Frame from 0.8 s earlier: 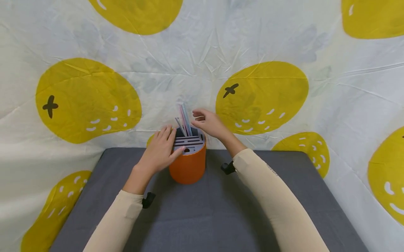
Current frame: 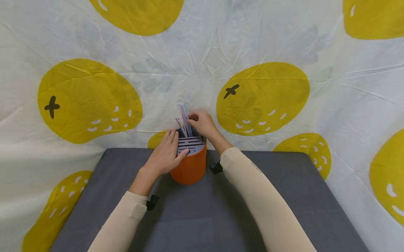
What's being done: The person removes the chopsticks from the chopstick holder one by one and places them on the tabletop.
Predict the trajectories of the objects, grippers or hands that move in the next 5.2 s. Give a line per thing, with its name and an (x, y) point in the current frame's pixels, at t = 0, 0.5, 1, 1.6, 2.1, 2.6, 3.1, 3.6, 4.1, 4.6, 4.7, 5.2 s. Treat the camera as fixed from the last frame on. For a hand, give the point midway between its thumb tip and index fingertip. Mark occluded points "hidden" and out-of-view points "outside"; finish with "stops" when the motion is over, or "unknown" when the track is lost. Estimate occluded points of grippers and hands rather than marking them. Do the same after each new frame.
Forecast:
light blue straw-like chopstick: (189, 129) (191, 126) (196, 116) (211, 93) (230, 105) (233, 130) (231, 152) (226, 168) (223, 177) (223, 179) stops
right hand: (191, 119) (192, 117) (198, 104) (217, 82) (236, 94) (238, 117) (236, 138) (230, 153) (226, 161) (226, 165) stops

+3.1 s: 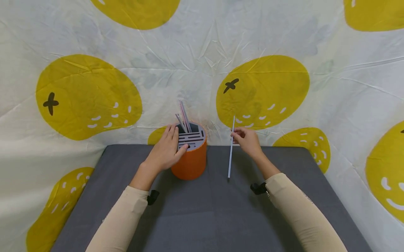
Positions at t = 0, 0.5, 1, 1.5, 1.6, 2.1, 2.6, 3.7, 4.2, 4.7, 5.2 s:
light blue straw-like chopstick: (232, 147) (226, 162) (224, 171) (223, 174) stops
right hand: (236, 133) (230, 148) (226, 156) (226, 160) (226, 160) (226, 162) (227, 160) (210, 120) (194, 113) (189, 115) (189, 115)

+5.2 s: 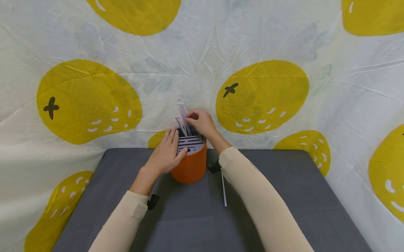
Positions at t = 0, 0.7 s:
light blue straw-like chopstick: (188, 128) (195, 115)
right hand: (189, 118) (197, 103)

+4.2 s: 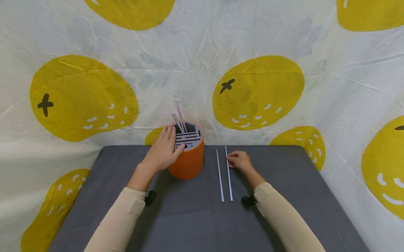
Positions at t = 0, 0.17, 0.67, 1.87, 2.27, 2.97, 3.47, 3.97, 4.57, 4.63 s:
pink straw-like chopstick: hidden hidden hidden (183, 123) (183, 123) (183, 123) (183, 124) (183, 124) (189, 119) (190, 116)
right hand: (231, 158) (231, 158) (231, 160) (226, 142) (215, 130) (190, 114) (184, 115) (184, 115) (191, 106) (192, 104)

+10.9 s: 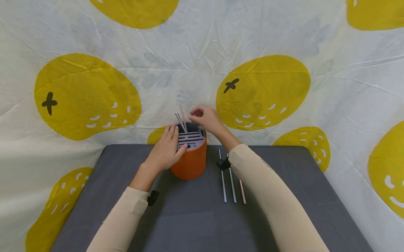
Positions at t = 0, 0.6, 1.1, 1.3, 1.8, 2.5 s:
pink straw-like chopstick: (185, 123) (185, 123) (186, 125) (186, 124) (191, 120) (205, 104)
right hand: (193, 116) (187, 118) (187, 119) (188, 119) (194, 112) (212, 95)

